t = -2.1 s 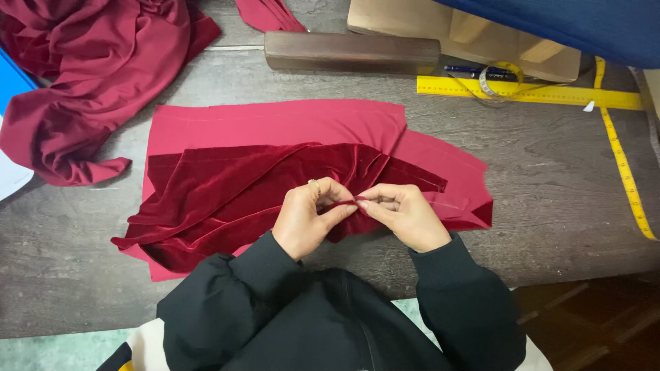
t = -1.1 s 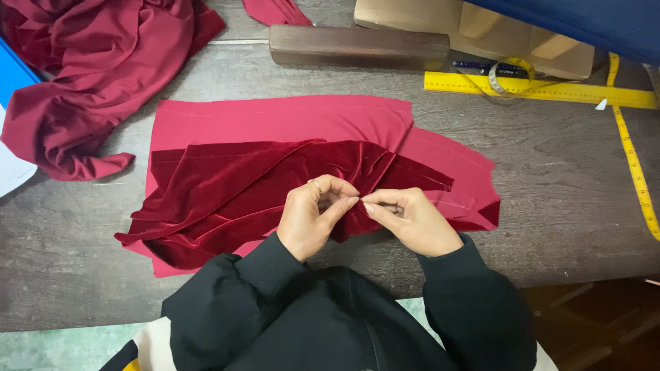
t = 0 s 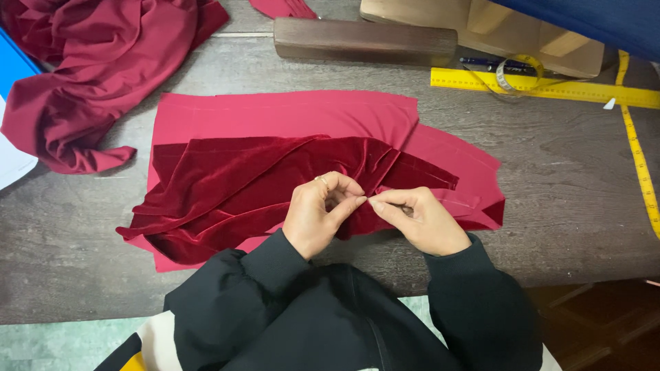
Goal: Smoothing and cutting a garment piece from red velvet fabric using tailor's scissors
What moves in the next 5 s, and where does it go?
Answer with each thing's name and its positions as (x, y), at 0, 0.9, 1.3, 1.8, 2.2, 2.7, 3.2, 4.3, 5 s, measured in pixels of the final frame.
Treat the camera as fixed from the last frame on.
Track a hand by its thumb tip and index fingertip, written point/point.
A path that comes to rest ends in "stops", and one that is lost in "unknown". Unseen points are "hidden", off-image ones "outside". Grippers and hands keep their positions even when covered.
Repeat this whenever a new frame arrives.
red velvet garment piece: (313, 169) (312, 167) (314, 174) (317, 177) (316, 176) (316, 176) (315, 176) (399, 163) (409, 172)
left hand: (362, 198)/(361, 192) (325, 240)/(320, 222) (253, 244)/(247, 235) (221, 266)/(212, 262) (207, 255)/(207, 246) (201, 255)/(207, 240) (178, 252)/(190, 250) (171, 115)/(154, 104) (202, 135)/(193, 125)
right hand: (372, 205)/(360, 210) (407, 195)/(406, 183) (443, 186)/(443, 177) (447, 190)/(446, 181) (450, 189)/(450, 180) (449, 189)/(449, 181) (449, 189)/(449, 180) outside (638, 171)/(641, 165)

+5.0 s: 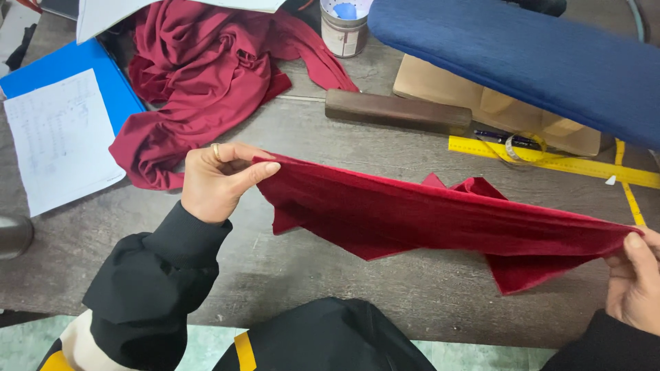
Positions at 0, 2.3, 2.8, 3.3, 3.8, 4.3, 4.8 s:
red velvet garment piece: (428, 218) (416, 201) (368, 220) (359, 221) stops
right hand: (633, 240)/(636, 234) (631, 318)/(624, 319) (426, 301)/(420, 297) (423, 321)/(418, 323) (504, 248)/(496, 244) (529, 234)/(549, 224) (545, 247)/(549, 231)

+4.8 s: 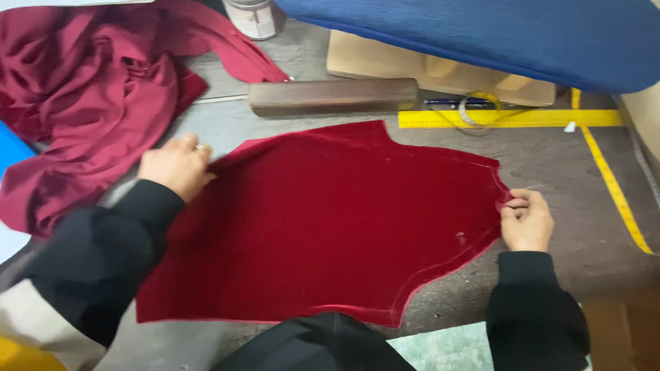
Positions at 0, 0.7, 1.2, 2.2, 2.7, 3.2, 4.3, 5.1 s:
red velvet garment piece: (320, 225) (322, 221) (324, 223) (338, 219) (337, 218) (336, 220) (328, 222) (323, 219)
left hand: (216, 183)/(202, 162) (185, 173)/(177, 169) (161, 183)/(161, 186) (217, 205)/(202, 201) (210, 183)/(203, 188) (241, 170)/(238, 164) (161, 153)/(157, 143) (142, 173)/(142, 169)

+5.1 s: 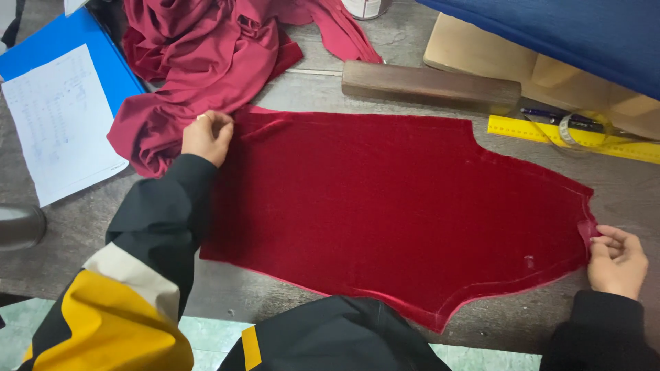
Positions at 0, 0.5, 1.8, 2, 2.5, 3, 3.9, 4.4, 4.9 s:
red velvet garment piece: (384, 208) (377, 204) (382, 228) stops
left hand: (228, 128)/(229, 124) (239, 117)/(235, 102) (369, 317)/(370, 295) (378, 320)/(379, 303) (381, 269)/(376, 266) (376, 263)/(377, 258) (347, 239)/(352, 233) (387, 296)/(390, 295) (403, 270)/(410, 267)
right hand: (602, 245)/(602, 230) (601, 243)/(602, 231) (474, 310)/(466, 302) (438, 340)/(437, 325) (479, 312)/(464, 303) (452, 291)/(437, 280) (418, 294)/(405, 290) (453, 312)/(438, 308) (464, 294)/(451, 290)

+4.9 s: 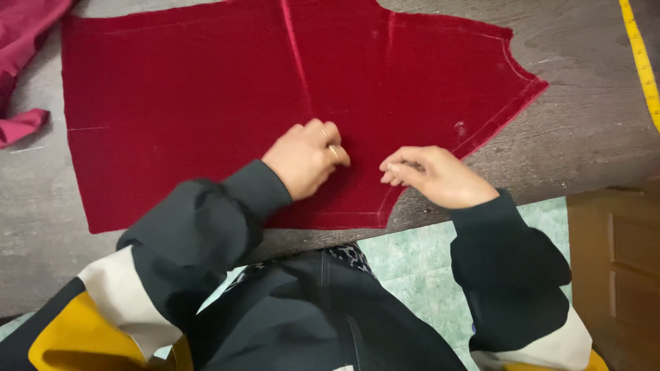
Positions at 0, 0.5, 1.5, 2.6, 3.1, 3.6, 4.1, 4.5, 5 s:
left hand: (330, 168)/(336, 162) (332, 175)/(338, 171) (190, 215)/(208, 208) (111, 216)/(145, 207) (86, 202)/(118, 198) (82, 217)/(116, 214) (117, 207)/(136, 204) (139, 114)/(113, 75) (312, 70)/(305, 14)
right hand: (392, 168)/(380, 170) (400, 177)/(386, 176) (368, 176)/(358, 177) (367, 175)/(358, 177) (368, 174)/(359, 176) (370, 174)/(360, 176) (372, 172)/(362, 177) (362, 125)/(349, 118) (383, 46)/(382, 29)

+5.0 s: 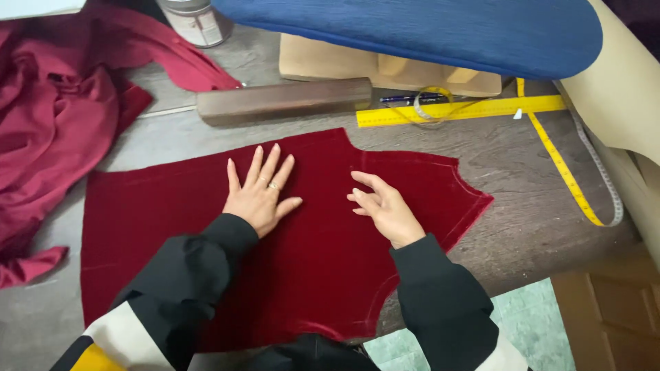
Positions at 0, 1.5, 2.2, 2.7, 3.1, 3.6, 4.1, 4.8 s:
red velvet garment piece: (268, 239) (268, 239) (268, 239) (268, 239) (268, 239) (268, 239) (291, 233) (288, 235)
left hand: (299, 202)/(292, 160) (335, 175)/(340, 153) (390, 206)/(381, 169) (425, 215)/(424, 197) (453, 226)/(451, 216) (463, 224)/(461, 217) (462, 218)/(460, 213) (471, 226)/(465, 220)
right hand: (355, 192)/(353, 174) (442, 187)/(428, 177) (460, 200)/(444, 191) (509, 188)/(497, 183) (513, 203)/(507, 197) (507, 207)/(506, 198) (507, 203)/(504, 198) (502, 208)/(503, 199)

